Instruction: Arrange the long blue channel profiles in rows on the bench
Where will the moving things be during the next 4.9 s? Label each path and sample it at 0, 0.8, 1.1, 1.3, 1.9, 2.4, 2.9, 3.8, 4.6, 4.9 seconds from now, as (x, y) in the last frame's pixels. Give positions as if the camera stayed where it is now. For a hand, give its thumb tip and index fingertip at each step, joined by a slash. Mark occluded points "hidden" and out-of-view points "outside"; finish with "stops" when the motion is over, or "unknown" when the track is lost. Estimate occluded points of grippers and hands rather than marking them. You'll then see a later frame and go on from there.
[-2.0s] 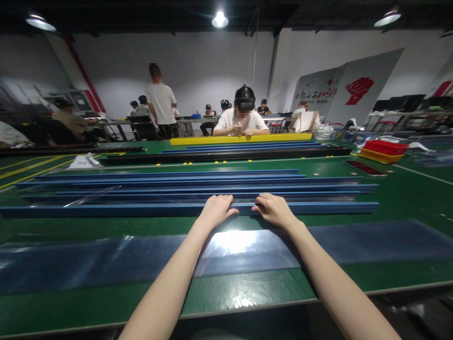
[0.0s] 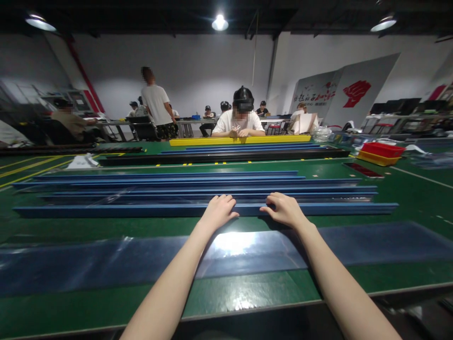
right hand: (262, 207)/(268, 208) (255, 212)/(255, 207) stops

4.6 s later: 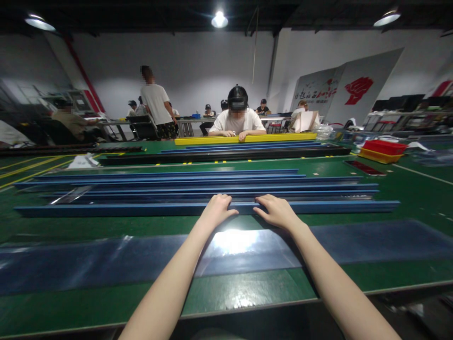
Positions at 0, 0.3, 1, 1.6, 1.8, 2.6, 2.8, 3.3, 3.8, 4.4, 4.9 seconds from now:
long blue channel profile: (210, 207) (210, 207) (211, 206) (211, 207) (211, 207) (212, 207) (210, 207) (211, 207) (230, 207) (229, 207) (235, 207)
right hand: (256, 209)/(257, 205) (254, 209)/(254, 205) (255, 209)/(256, 208) (249, 209)/(250, 207) (250, 210)/(250, 206) (249, 207)/(252, 208) (249, 207)/(253, 208) (253, 207)/(256, 209) (270, 206)/(272, 208) (251, 209)/(255, 208) (254, 207)/(258, 209)

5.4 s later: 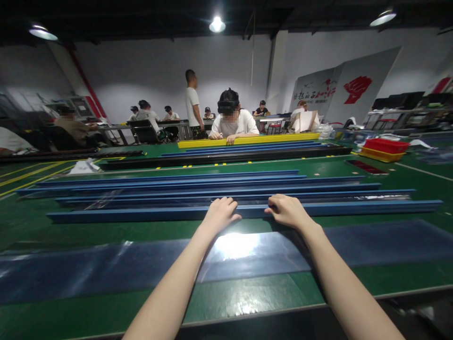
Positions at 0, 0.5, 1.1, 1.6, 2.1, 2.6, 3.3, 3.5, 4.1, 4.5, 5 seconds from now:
right hand: (267, 209)/(272, 210) (266, 210)/(270, 209) (264, 210)/(265, 211) (256, 213)/(257, 210) stops

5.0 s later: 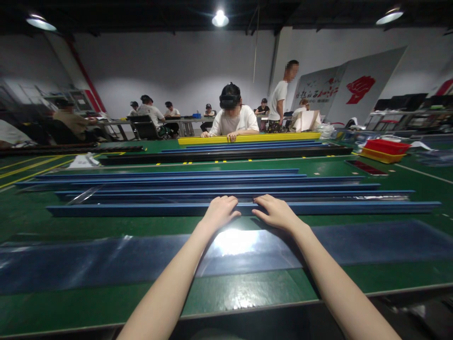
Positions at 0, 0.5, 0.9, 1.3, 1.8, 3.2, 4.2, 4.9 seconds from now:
long blue channel profile: (244, 207) (244, 207) (244, 207) (244, 206) (245, 207) (245, 207) (246, 207) (264, 207)
right hand: (254, 211)/(254, 205) (254, 211)/(254, 205) (254, 211)/(253, 205) (254, 211)/(253, 206) (255, 209)/(256, 208) (256, 208)/(258, 210) (254, 207)/(257, 210) (272, 206)/(275, 208)

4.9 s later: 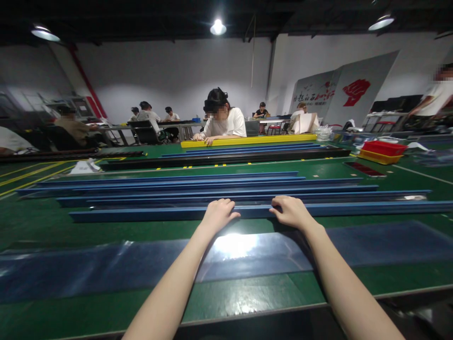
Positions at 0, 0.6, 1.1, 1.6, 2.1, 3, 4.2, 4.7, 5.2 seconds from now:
long blue channel profile: (263, 210) (261, 209) (266, 209) (273, 209) stops
right hand: (271, 209)/(274, 210) (257, 211)/(261, 209) (264, 208)/(269, 211) (269, 208)/(273, 210) (269, 209)/(273, 211) (257, 212)/(257, 209) stops

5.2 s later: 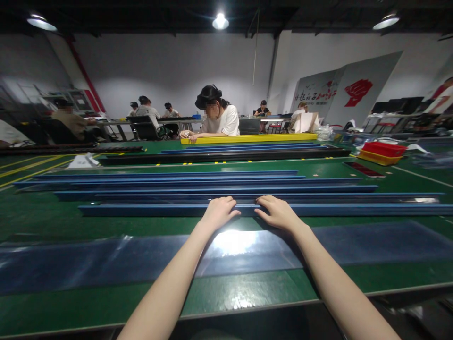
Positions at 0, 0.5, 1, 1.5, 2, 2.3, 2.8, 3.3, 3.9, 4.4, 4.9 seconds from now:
right hand: (256, 210)/(256, 207) (256, 210)/(257, 208) (256, 209)/(261, 207) (255, 210)/(260, 208) (255, 210)/(259, 207) (254, 209)/(256, 208) (252, 210)/(254, 209) (253, 209)/(254, 210) (259, 208)/(261, 210) (263, 209)/(265, 209) (262, 208)/(272, 208)

